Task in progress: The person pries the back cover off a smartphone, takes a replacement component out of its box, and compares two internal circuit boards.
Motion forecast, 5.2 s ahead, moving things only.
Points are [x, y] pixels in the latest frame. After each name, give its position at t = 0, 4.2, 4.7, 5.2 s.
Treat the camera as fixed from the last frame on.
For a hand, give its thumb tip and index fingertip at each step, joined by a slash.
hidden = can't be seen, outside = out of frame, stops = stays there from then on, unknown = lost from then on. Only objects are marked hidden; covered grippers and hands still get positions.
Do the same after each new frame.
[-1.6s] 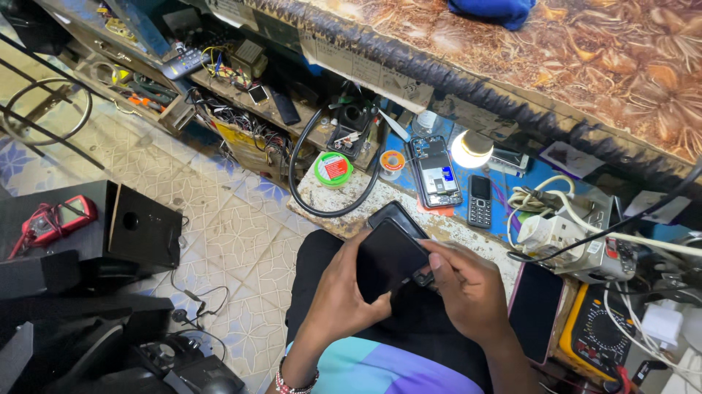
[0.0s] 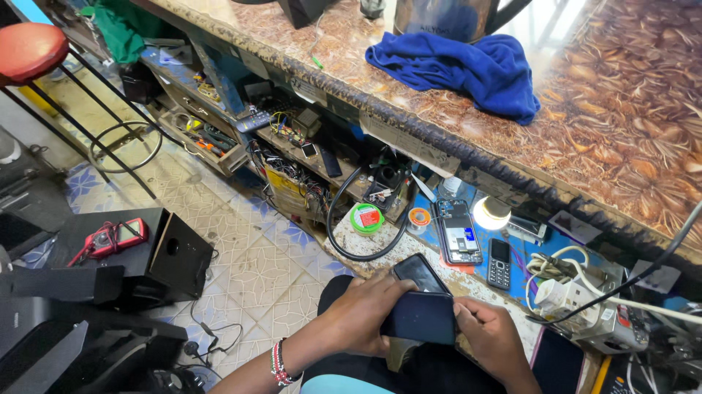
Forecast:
black smartphone: [420, 318] [435, 273] [430, 282] [424, 273]
black phone back cover: [418, 277] [409, 268] [404, 272] [393, 260]
blue and white parts packet: hidden outside [343, 298] [406, 318]
left hand: [389, 350]/[412, 285] outside [358, 322]/[378, 302] [399, 335]/[421, 303]
right hand: [456, 305]/[440, 309] [422, 287]/[456, 284] [422, 304]/[454, 289] [425, 319]/[429, 309]

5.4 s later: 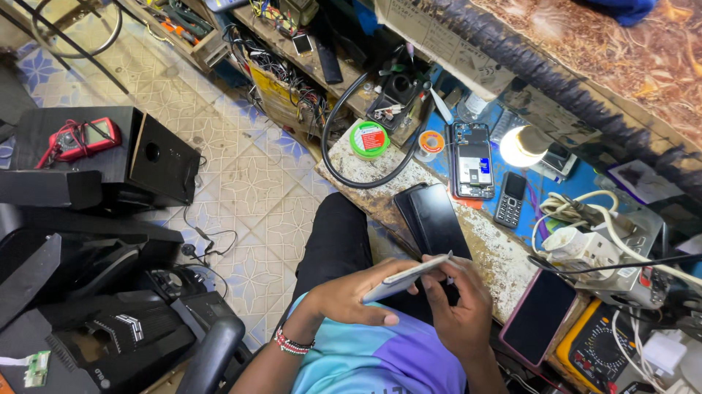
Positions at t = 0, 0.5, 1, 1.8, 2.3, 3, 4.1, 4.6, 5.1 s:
blue and white parts packet: [406, 278] [395, 280] [393, 282] [381, 279] [371, 286] [413, 252] [384, 200] [413, 219] [442, 207]
small blue circuit board: hidden hidden hidden hidden hidden hidden [471, 255] [485, 258] [500, 266]
notched blue circuit board: hidden hidden hidden hidden hidden hidden [487, 253] [495, 258] [513, 262]
left hand: [396, 322]/[426, 268] [398, 291]/[402, 269] [393, 282]/[396, 266] [376, 276]/[390, 252] [379, 289]/[383, 261] [393, 258]/[410, 198] [374, 181]/[387, 156] [399, 193]/[411, 199] [440, 205]/[432, 208]
right hand: [427, 279]/[428, 262] [410, 301]/[423, 285] [404, 307]/[418, 295] [386, 310]/[399, 281] [431, 309]/[430, 277] [454, 273]/[450, 254] [515, 254]/[479, 232] [503, 259]/[491, 242] [513, 263]/[505, 246]

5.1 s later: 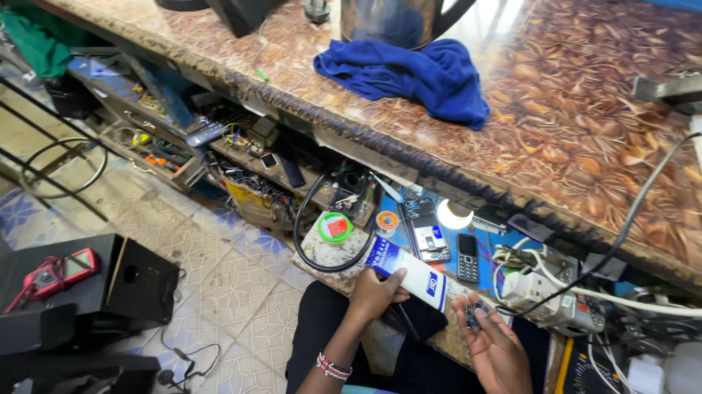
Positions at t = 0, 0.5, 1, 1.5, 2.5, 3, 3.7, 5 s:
small blue circuit board: [472, 317] [453, 315] [408, 337] [387, 326] [333, 291] [333, 292] [333, 291] [341, 308]
notched blue circuit board: [480, 311] [461, 308] [414, 328] [397, 331] [352, 293] [351, 291] [352, 291] [364, 308]
left hand: [404, 271]/[400, 275] [380, 284]/[368, 274] [398, 311]/[424, 312] [388, 305]/[403, 301] [304, 270]/[359, 247] [295, 272]/[358, 246] [295, 271]/[356, 244] [331, 293]/[368, 255]
right hand: [480, 312]/[471, 298] [460, 307]/[452, 295] [420, 334]/[413, 315] [408, 330]/[405, 303] [463, 325]/[484, 305] [461, 325]/[474, 308] [462, 326]/[474, 309] [364, 328]/[368, 298]

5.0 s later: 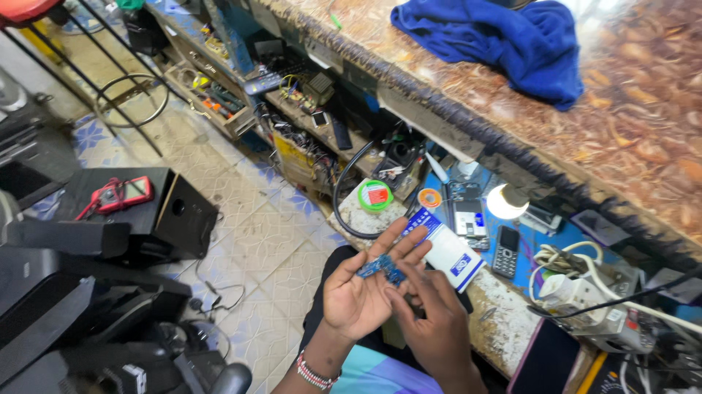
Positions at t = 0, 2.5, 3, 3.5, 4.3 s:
notched blue circuit board: [393, 273] [610, 350] [511, 323] [500, 317] [501, 316]
left hand: [364, 251]/[406, 222] [413, 280]/[428, 291] [228, 264]/[235, 266] [280, 280]/[298, 302] [305, 269]/[303, 310]
right hand: [390, 292]/[399, 264] [580, 370]/outside [501, 331]/[559, 301] [493, 329]/[541, 295] [493, 328]/[539, 293]

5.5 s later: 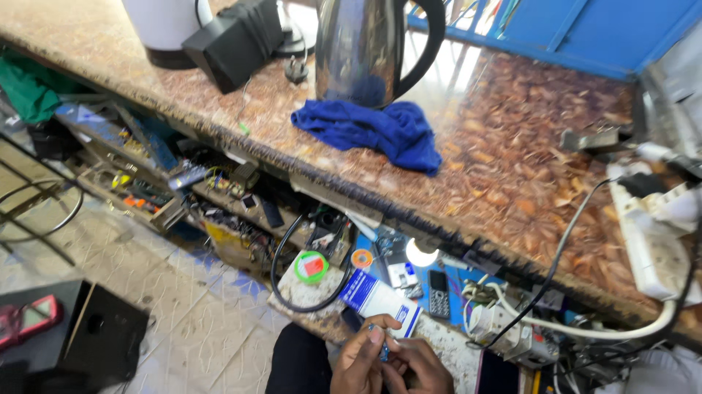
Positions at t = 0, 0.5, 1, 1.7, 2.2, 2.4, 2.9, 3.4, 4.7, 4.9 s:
small blue circuit board: [374, 332] hidden hidden [324, 204] [343, 219] [345, 220] [346, 220] [345, 226] stops
notched blue circuit board: [385, 351] hidden hidden [405, 319] [417, 315] stops
left hand: [378, 330]/[397, 344] [401, 290]/[423, 302] [380, 276]/[399, 288] [334, 206]/[326, 192] [348, 233]/[342, 215] [351, 237]/[343, 214] [354, 238]/[342, 198] [354, 242]/[346, 206] [355, 246]/[348, 212] [354, 248]/[348, 215]
right hand: [388, 362]/[384, 351] [403, 290]/[395, 305] unknown

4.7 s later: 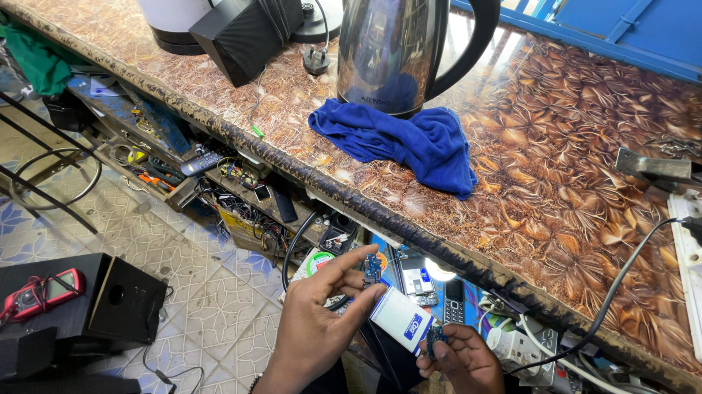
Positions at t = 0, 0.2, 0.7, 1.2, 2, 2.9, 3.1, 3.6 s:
small blue circuit board: [372, 268] [372, 269] [378, 279] [402, 314] [396, 315] [393, 316] [394, 316] [395, 329]
notched blue circuit board: [435, 338] [435, 338] [436, 335] [428, 333] [420, 339] [419, 341] [420, 341] [420, 355]
left hand: [382, 290]/[376, 247] [381, 290]/[375, 249] [388, 300]/[380, 257] [407, 335]/[400, 308] [404, 332]/[398, 315] [400, 335]/[391, 315] [401, 336]/[392, 316] [404, 351]/[396, 327]
right hand: [437, 347]/[441, 332] [438, 346]/[442, 332] [439, 345]/[443, 331] [432, 342]/[436, 330] [431, 348]/[436, 333] [438, 349]/[433, 327] [439, 350]/[433, 328] [439, 366]/[433, 340]

